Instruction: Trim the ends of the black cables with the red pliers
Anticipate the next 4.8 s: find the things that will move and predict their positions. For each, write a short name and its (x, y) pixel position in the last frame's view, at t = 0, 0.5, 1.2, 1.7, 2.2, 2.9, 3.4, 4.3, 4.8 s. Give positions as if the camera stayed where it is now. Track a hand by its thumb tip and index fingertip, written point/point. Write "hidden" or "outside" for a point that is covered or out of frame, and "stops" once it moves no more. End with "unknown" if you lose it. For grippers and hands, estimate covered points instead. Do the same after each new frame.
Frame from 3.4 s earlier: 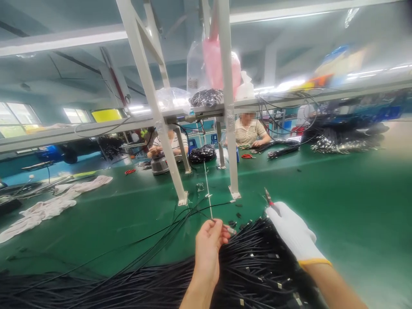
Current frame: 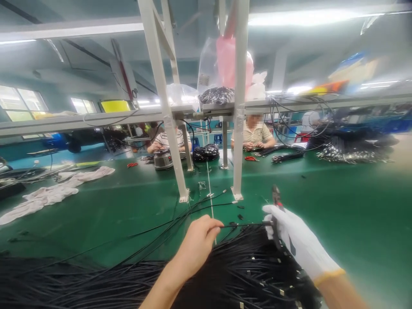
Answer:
red-handled pliers: (278, 203) (264, 209) (248, 227) (238, 235) (236, 236) (236, 239) (238, 236) (235, 239) (235, 244)
black cable with metal plug: (224, 226) (214, 213) (165, 205) (164, 206) (163, 205) (160, 211) (160, 205) (172, 205) (171, 206)
left hand: (218, 227)/(226, 230) (211, 218)/(218, 217) (217, 218)/(217, 225) (216, 219)/(216, 226) (215, 219)/(216, 225) (217, 223)/(215, 226) (213, 221)/(212, 224) (218, 231)/(219, 231) (219, 237)/(219, 239)
right hand: (267, 207)/(267, 212) (253, 225)/(259, 228) (247, 230)/(247, 223) (244, 238)/(240, 219) (244, 238)/(241, 226) (244, 240)/(245, 239) (244, 239)/(242, 229) (245, 239)/(237, 220) (242, 242)/(237, 226)

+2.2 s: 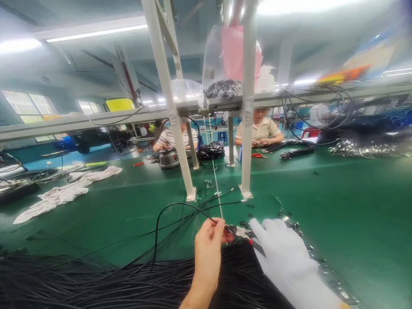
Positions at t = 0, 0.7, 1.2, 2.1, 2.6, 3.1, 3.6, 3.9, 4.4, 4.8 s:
red-handled pliers: (248, 236) (248, 239) (249, 236) (248, 240) (247, 244) (249, 247) (252, 238) (251, 239) stops
black cable with metal plug: (171, 204) (168, 211) (169, 204) (181, 204) (179, 205) (177, 206) (172, 201) (172, 206) (169, 203) (167, 206)
left hand: (227, 219)/(227, 225) (228, 223)/(226, 225) (225, 221)/(223, 224) (231, 231)/(230, 231) (232, 237)/(231, 239) (234, 239)/(231, 241) (225, 225)/(222, 227) (230, 227)/(227, 228) stops
right hand: (257, 239)/(253, 225) (256, 240)/(257, 239) (256, 239)/(255, 229) (258, 239)/(249, 219) (255, 243)/(249, 225) (260, 244)/(262, 246) (257, 240)/(254, 227) (255, 241)/(252, 224) (254, 242)/(258, 241) (252, 241)/(259, 245)

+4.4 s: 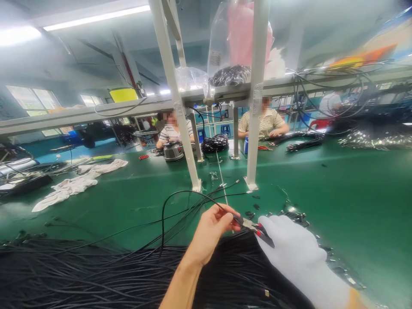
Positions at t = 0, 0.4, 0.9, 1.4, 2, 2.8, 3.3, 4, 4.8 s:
black cable with metal plug: (176, 192) (175, 194) (175, 199) (177, 200) (218, 244) (217, 224) (192, 190) (192, 192) (201, 196)
left hand: (235, 213)/(234, 214) (235, 213)/(232, 215) (236, 214)/(235, 216) (237, 221)/(238, 219) (230, 225)/(240, 213) (237, 218)/(239, 214) (230, 209)/(232, 216) (237, 213)/(237, 222) (247, 223)/(240, 237)
right hand: (260, 229)/(263, 229) (258, 228)/(265, 232) (261, 226)/(268, 230) (262, 227)/(262, 218) (260, 231)/(258, 221) (260, 228)/(265, 232) (261, 227)/(256, 213) (261, 229)/(254, 215) (265, 230)/(261, 222)

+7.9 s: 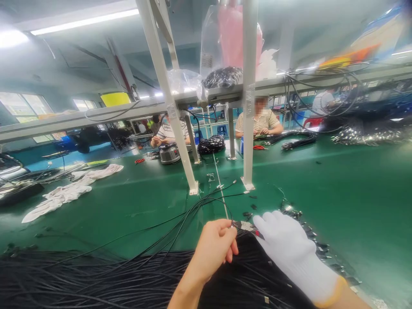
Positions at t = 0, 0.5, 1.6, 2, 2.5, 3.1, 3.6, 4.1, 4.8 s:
red-handled pliers: (253, 229) (257, 228) (258, 240) (257, 239) (258, 230) (262, 223) (261, 230) (258, 231) (261, 228)
left hand: (237, 229)/(240, 238) (236, 228)/(243, 229) (251, 231)/(247, 235) (253, 228)/(248, 231) (249, 231)/(244, 237) (253, 228)/(248, 237) (249, 231)/(246, 233) (253, 229)/(249, 234) (250, 240)/(248, 235)
right hand: (260, 225)/(261, 229) (255, 227)/(262, 233) (253, 239)/(259, 252) (253, 235)/(257, 246) (248, 240)/(255, 256) (248, 239)/(252, 254) (251, 241)/(258, 256) (248, 242)/(253, 254) (248, 241)/(257, 258)

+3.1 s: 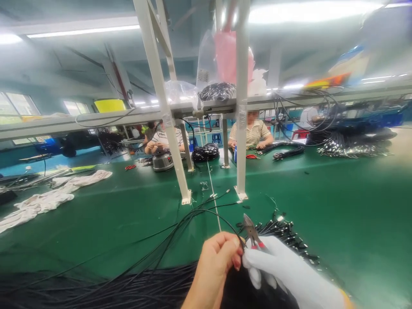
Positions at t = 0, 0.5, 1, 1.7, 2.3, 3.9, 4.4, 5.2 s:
red-handled pliers: (256, 238) (255, 245) (252, 246) (254, 243) (244, 270) hidden (256, 250) (251, 251)
black cable with metal plug: (198, 210) (199, 212) (193, 215) (193, 213) (191, 211) (185, 217) (179, 209) (172, 207)
left hand: (246, 244)/(242, 253) (243, 247)/(240, 249) (246, 244)/(243, 251) (244, 256)/(241, 251) (238, 255)/(235, 252) (241, 245)/(235, 252) (223, 225)/(220, 236) (219, 230)/(220, 237)

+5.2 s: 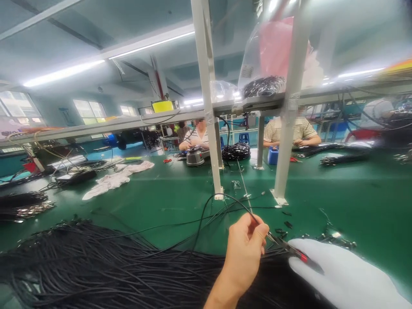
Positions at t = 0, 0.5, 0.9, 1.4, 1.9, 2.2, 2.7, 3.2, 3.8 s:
red-handled pliers: (298, 254) (293, 251) (291, 252) (296, 261) (294, 247) (290, 250) (291, 249) (287, 247) (288, 246)
black cable with metal plug: (216, 194) (217, 192) (216, 191) (234, 207) (239, 214) (237, 219) stops
left hand: (266, 223)/(266, 231) (263, 219)/(261, 226) (265, 219)/(263, 227) (275, 221)/(269, 233) (267, 219)/(279, 225) (264, 218)/(269, 231) (268, 215)/(267, 231) (263, 213)/(261, 227) (266, 218)/(271, 225)
right hand: (293, 254)/(291, 258) (290, 253)/(285, 254) (292, 255)/(301, 268) (296, 268)/(313, 279) (295, 260)/(313, 271) (291, 253)/(306, 267) (289, 246)/(291, 248) (291, 243)/(289, 241) (290, 244)/(290, 245)

